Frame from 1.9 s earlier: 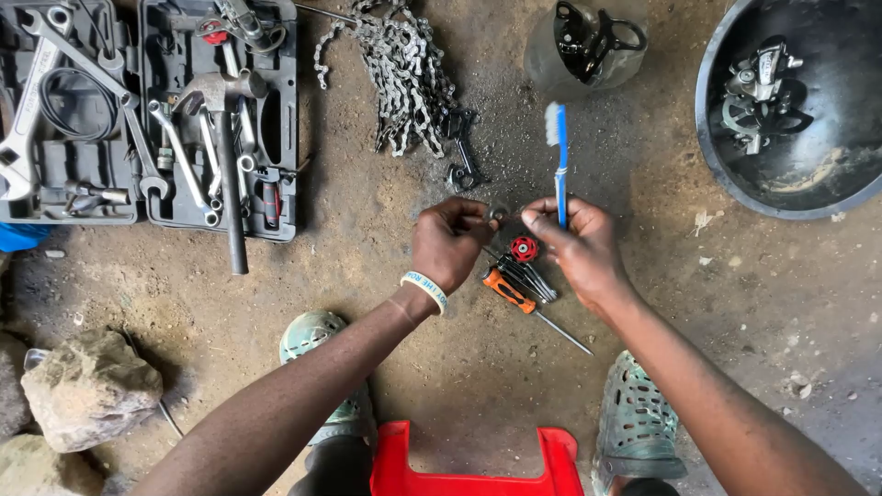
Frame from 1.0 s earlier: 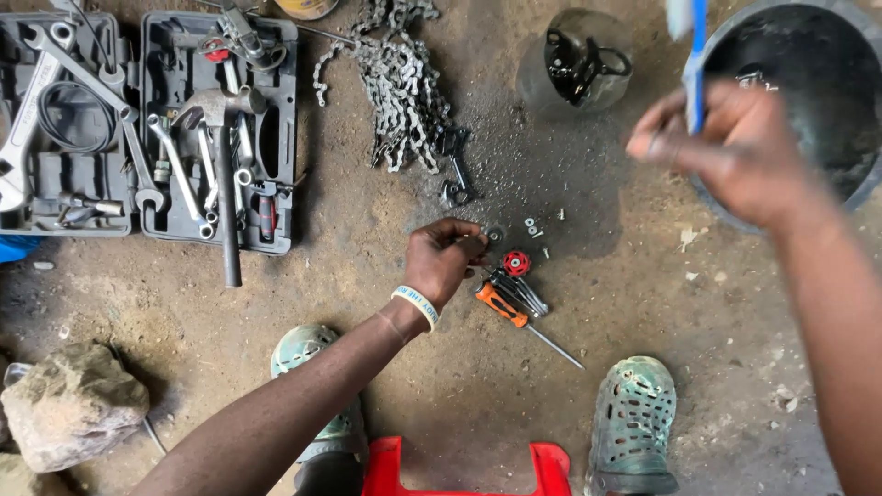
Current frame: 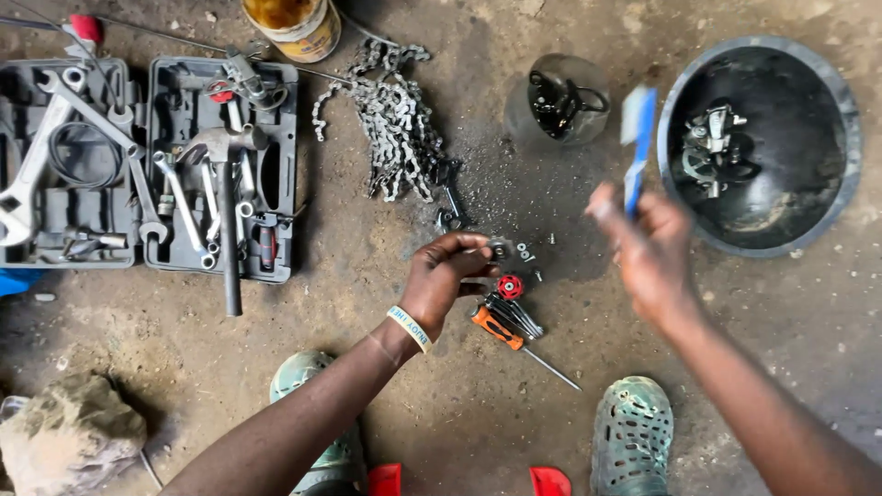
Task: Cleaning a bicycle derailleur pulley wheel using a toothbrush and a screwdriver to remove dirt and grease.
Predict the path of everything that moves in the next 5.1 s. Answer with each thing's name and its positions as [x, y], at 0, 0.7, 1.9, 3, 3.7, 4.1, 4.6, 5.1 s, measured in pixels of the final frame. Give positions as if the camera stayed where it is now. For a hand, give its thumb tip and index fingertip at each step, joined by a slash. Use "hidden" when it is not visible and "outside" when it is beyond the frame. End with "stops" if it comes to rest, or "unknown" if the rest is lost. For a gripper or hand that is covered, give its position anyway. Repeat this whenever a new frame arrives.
blue and white toothbrush: [638, 163] [575, 298] hidden [563, 260] [545, 251] [556, 255] [550, 246] [566, 244]
black toothed pulley wheel: [499, 249] [531, 260] [491, 231] [507, 238] [492, 240] [501, 249] [502, 241] [506, 225]
left hand: [488, 253]/[491, 244] [511, 259]/[518, 239] [490, 240]/[479, 235] [511, 242]/[508, 230] [494, 244]/[499, 232] [507, 254]/[508, 241] [500, 249]/[497, 235] [500, 238]/[512, 210]
right hand: [599, 194]/[602, 217] [546, 274]/[542, 275] [556, 121]/[560, 118] [582, 272]/[576, 263] [561, 257]/[553, 249] [566, 260]/[576, 258] [553, 247]/[566, 253] [574, 243]/[583, 254]

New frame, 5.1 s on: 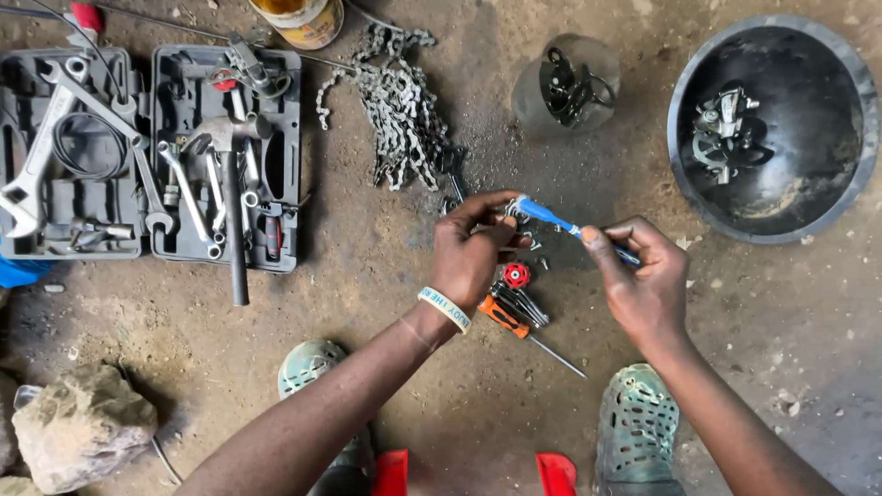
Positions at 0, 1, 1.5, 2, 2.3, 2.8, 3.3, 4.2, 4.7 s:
blue and white toothbrush: [576, 230] [604, 210] [636, 193] [598, 219] [577, 220] [609, 204] [592, 165] [617, 117] [598, 73]
left hand: [509, 224]/[521, 196] [505, 214]/[512, 185] [502, 220]/[505, 210] [508, 220]/[512, 201] [540, 212]/[540, 206] [549, 215]/[556, 213] [546, 218]/[557, 210] [524, 216]/[520, 200] [513, 210]/[516, 201]
right hand: [585, 229]/[593, 240] [613, 218]/[599, 242] [654, 188]/[619, 239] [614, 216]/[594, 263] [597, 217]/[572, 270] [617, 212]/[579, 254] [566, 225]/[566, 210] [620, 138]/[624, 120] [587, 76]/[593, 73]

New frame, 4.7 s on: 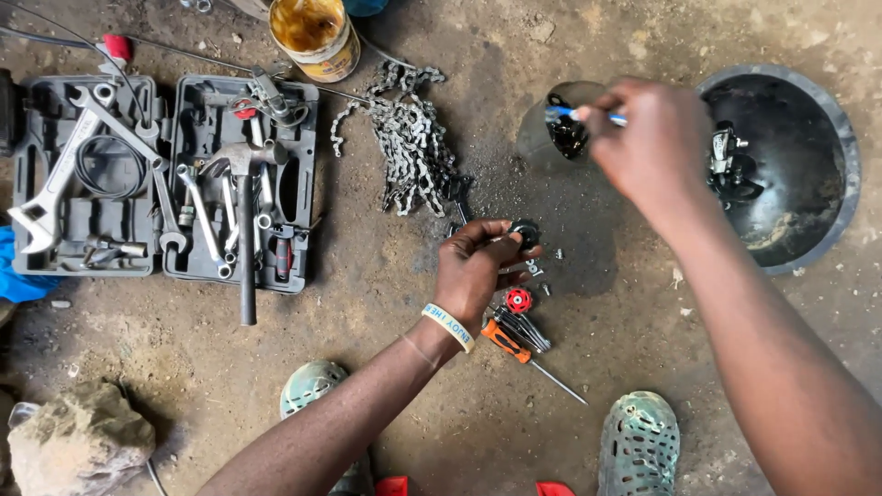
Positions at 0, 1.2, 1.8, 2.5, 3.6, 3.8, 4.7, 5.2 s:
blue and white toothbrush: [599, 116] [583, 272] [589, 290] [571, 275] [564, 255] [561, 257] [563, 266] [576, 277]
black toothed pulley wheel: [524, 234] [520, 234] [506, 222] [516, 228] [548, 246] [540, 242] [528, 255] [532, 261]
left hand: [519, 240]/[522, 232] [515, 243]/[512, 237] [503, 230]/[492, 226] [508, 245]/[508, 230] [534, 248]/[547, 261] [535, 249]/[542, 262] [526, 254]/[532, 254] [522, 256]/[529, 254]
right hand: [589, 118]/[595, 116] [601, 296]/[606, 293] [604, 318]/[609, 315] [589, 295]/[591, 293] [576, 274]/[581, 260] [576, 276]/[583, 263] [583, 286]/[586, 281] [594, 296]/[598, 294]

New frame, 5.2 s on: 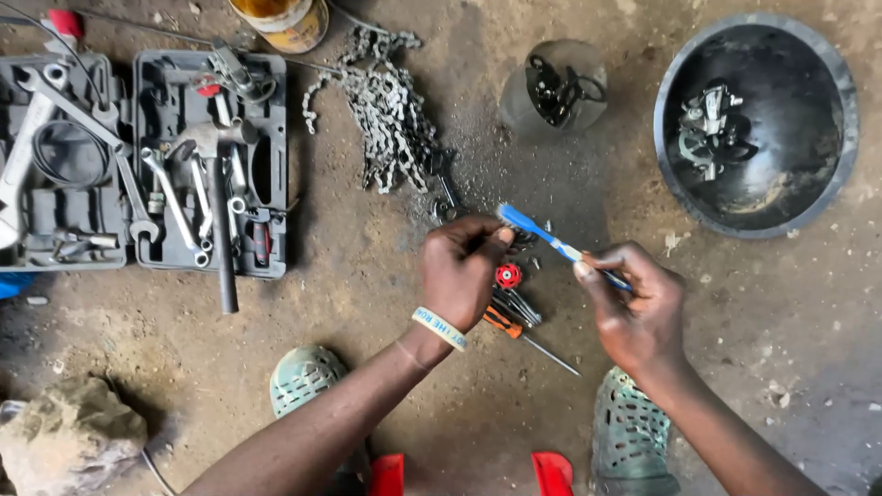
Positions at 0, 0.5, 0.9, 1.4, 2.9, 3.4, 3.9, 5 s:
blue and white toothbrush: [564, 248] [607, 227] [583, 222] [598, 220] [587, 87] [583, 236] [598, 238] [655, 316]
black toothed pulley wheel: [517, 234] [511, 203] [525, 207] [528, 215] [498, 201] [518, 214] [531, 208] [616, 310]
left hand: [506, 229]/[514, 226] [499, 209]/[506, 202] [523, 211]/[513, 212] [530, 224]/[521, 214] [501, 211]/[499, 196] [521, 221]/[520, 202] [542, 218]/[533, 211] [626, 301]/[610, 271]
right hand: [582, 267]/[586, 264] [619, 239]/[633, 237] [595, 232]/[593, 220] [611, 230]/[605, 219] [580, 87]/[591, 78] [593, 243]/[586, 233] [611, 247]/[607, 232] [693, 343]/[664, 344]

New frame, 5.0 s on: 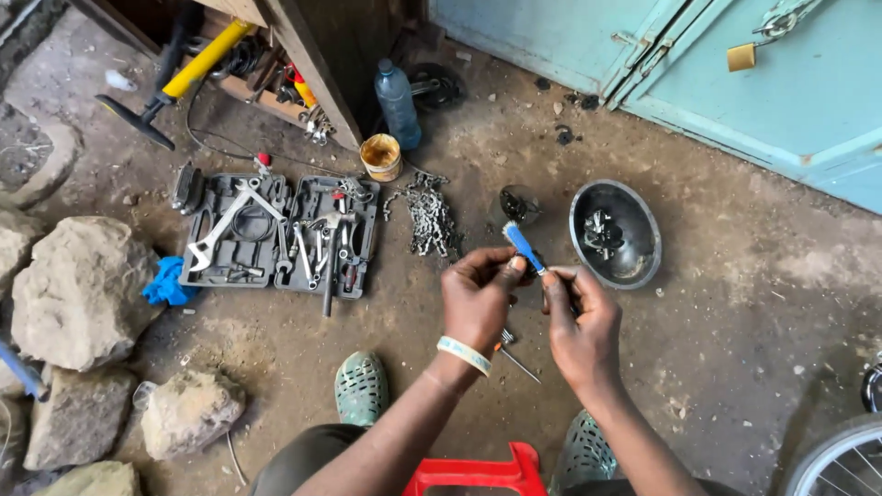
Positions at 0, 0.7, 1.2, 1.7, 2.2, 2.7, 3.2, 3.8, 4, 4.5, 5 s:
blue and white toothbrush: [537, 266] [551, 270] [565, 274] [580, 265] [552, 268] [586, 261] [567, 258] [563, 264] [582, 257] [626, 248] [608, 248]
black toothed pulley wheel: [524, 267] [523, 261] [508, 233] [505, 230] [526, 260] [497, 227] [516, 228] [523, 225] [532, 241] [537, 249] [520, 240]
left hand: [526, 261]/[521, 252] [522, 252]/[519, 242] [504, 235]/[503, 226] [497, 234]/[492, 223] [532, 259]/[523, 242] [496, 235]/[490, 216] [513, 234]/[509, 216] [519, 241]/[509, 221] [529, 254]/[525, 232] [533, 256]/[533, 239] [514, 246]/[511, 232]
right hand: [552, 275]/[542, 278] [568, 276]/[556, 282] [579, 280]/[565, 286] [593, 272]/[579, 271] [570, 268]/[556, 275] [603, 267]/[590, 273] [577, 257]/[567, 264] [574, 267]/[567, 272] [586, 253]/[582, 257] [615, 252]/[621, 251] [599, 245]/[599, 252]

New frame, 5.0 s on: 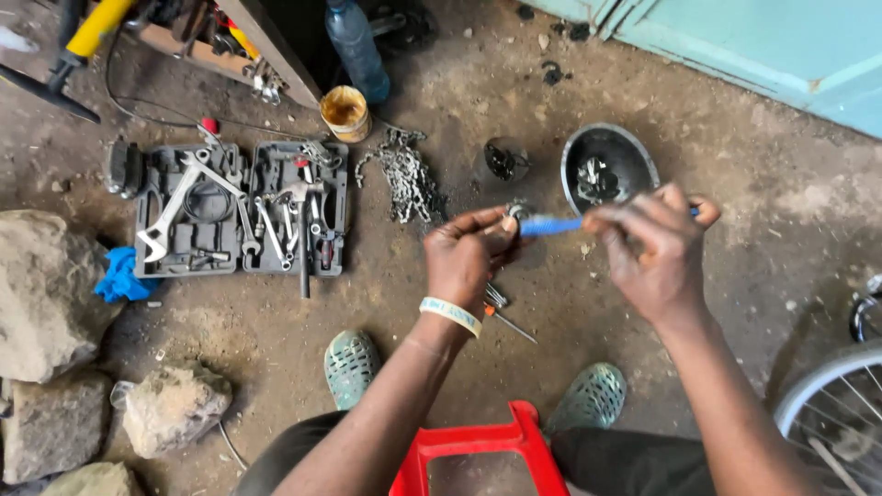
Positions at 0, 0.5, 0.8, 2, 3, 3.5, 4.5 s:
blue and white toothbrush: [602, 222] [598, 211] [623, 197] [607, 179] [614, 170] [634, 159] [612, 173]
black toothed pulley wheel: [518, 216] [535, 210] [534, 216] [525, 205] [546, 203] [561, 200] [540, 205]
left hand: [513, 222]/[510, 210] [529, 215]/[526, 204] [530, 220]/[525, 206] [522, 216]/[517, 196] [502, 192]/[518, 202] [520, 215]/[492, 168] [526, 207]/[526, 197]
right hand: [594, 219]/[594, 225] [603, 204]/[598, 205] [630, 198]/[627, 196] [548, 211]/[554, 197] [555, 213]/[568, 198] [573, 205]/[581, 196] [570, 214]/[569, 199]

